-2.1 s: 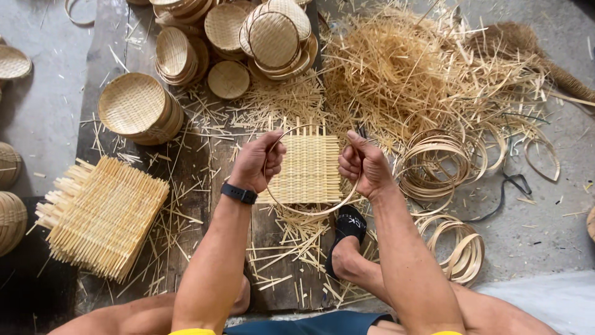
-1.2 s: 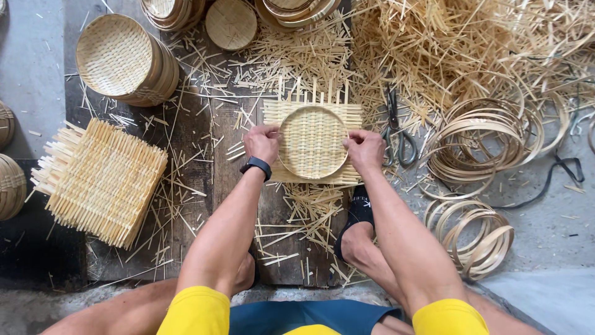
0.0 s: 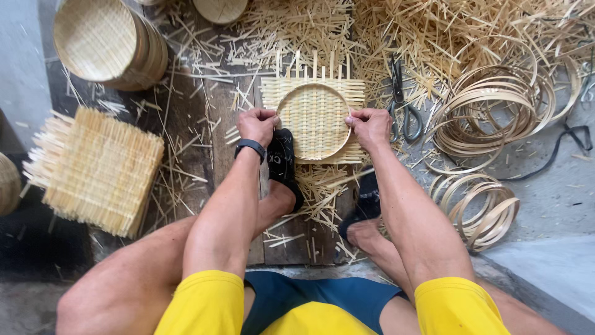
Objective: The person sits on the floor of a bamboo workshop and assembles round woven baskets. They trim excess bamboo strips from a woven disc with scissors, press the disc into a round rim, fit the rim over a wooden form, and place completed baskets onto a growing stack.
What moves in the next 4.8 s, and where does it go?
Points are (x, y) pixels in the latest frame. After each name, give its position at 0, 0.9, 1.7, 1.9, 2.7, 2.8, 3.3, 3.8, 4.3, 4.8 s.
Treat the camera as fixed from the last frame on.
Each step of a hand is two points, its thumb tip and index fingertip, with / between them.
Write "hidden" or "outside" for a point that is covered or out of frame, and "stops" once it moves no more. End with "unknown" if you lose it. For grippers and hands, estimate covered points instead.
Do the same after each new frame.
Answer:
thin bamboo rim hoop: (313, 122) (316, 127) (319, 125) (313, 132) (312, 136) (314, 134) (313, 130) hidden hidden hidden
woven bamboo mat: (313, 120) (326, 117) (326, 120) (314, 128) (312, 132) (314, 129) (313, 128) (328, 117) (320, 129) (327, 127)
large metal scissors: (400, 104) (400, 104) (400, 104) (400, 104) (400, 104) (400, 104) (400, 104) (400, 104) (400, 104) (415, 125)
round wooden form with knob: hidden hidden hidden hidden hidden hidden hidden (334, 135) (312, 118) (316, 128)
left hand: (277, 117)/(274, 112) (310, 92)/(312, 88) (315, 88)/(315, 86) (315, 91)/(312, 93) (320, 86)/(311, 98) (319, 82)/(312, 95) (310, 78)/(303, 100) (338, 112)/(328, 102) (321, 130)/(293, 96) (329, 145)/(324, 106)
right hand: (348, 120)/(351, 113) (297, 153)/(292, 124) (302, 141)/(300, 130) (320, 95)/(316, 89) (330, 89)/(327, 111) (330, 89)/(327, 111) (322, 85)/(326, 111) (446, 109)/(466, 110) (381, 132)/(398, 119) (377, 155)/(377, 144)

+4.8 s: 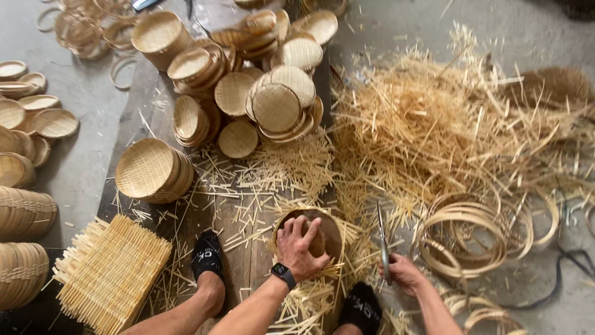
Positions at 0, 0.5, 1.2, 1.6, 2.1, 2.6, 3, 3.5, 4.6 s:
woven bamboo mat: (311, 242) (312, 247) (308, 249) (305, 251) (303, 249) (302, 249) (300, 245) (303, 244) hidden
large metal scissors: (384, 247) (367, 257) (358, 243) (352, 242) (348, 240) (354, 244) (355, 242) (361, 242) (352, 240)
round wooden form with knob: (311, 239) (312, 247) (309, 250) stops
left hand: (323, 257)/(317, 220) (328, 262)/(304, 225) (311, 273)/(321, 232) (298, 270)/(325, 241) (319, 273)/(313, 230) (312, 277)/(321, 245) (316, 278)/(311, 230) (311, 272)/(311, 230) (309, 275)/(315, 235)
right hand: (375, 269)/(376, 256) (367, 276)/(386, 259) (375, 251)/(383, 254) (368, 253)/(377, 248) (366, 253)/(374, 246) (372, 250)/(380, 249) (374, 248)/(379, 248) (371, 249)/(379, 242) (368, 248)/(378, 247)

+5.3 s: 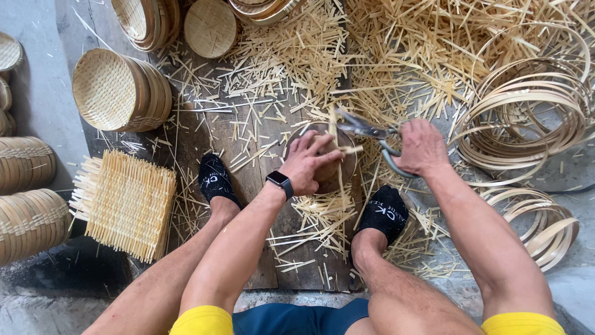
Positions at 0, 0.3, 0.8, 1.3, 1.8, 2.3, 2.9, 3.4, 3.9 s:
thin bamboo rim hoop: hidden hidden hidden (324, 168) (323, 166) (327, 161) (326, 159) (343, 127) (352, 127)
large metal scissors: (379, 134) (386, 131) (408, 121) stops
round wooden form with knob: (322, 157) (323, 161) (321, 163) (323, 170) (322, 167) (326, 159) (325, 158) (348, 139) (352, 140)
left hand: (309, 184)/(342, 155) (313, 188)/(347, 163) (327, 125)/(320, 118) (341, 134)/(332, 129) (298, 150)/(292, 145) (293, 160)/(298, 165) (308, 176)/(309, 171) (331, 144)/(328, 126) (319, 154)/(317, 132)
right hand: (389, 151)/(409, 137) (390, 146)/(411, 149) (386, 150)/(407, 134) (354, 161)/(359, 164) (354, 171)/(357, 168) (356, 174)/(354, 174) (351, 177)/(352, 184) (341, 149)/(360, 134) (360, 139)/(351, 137)

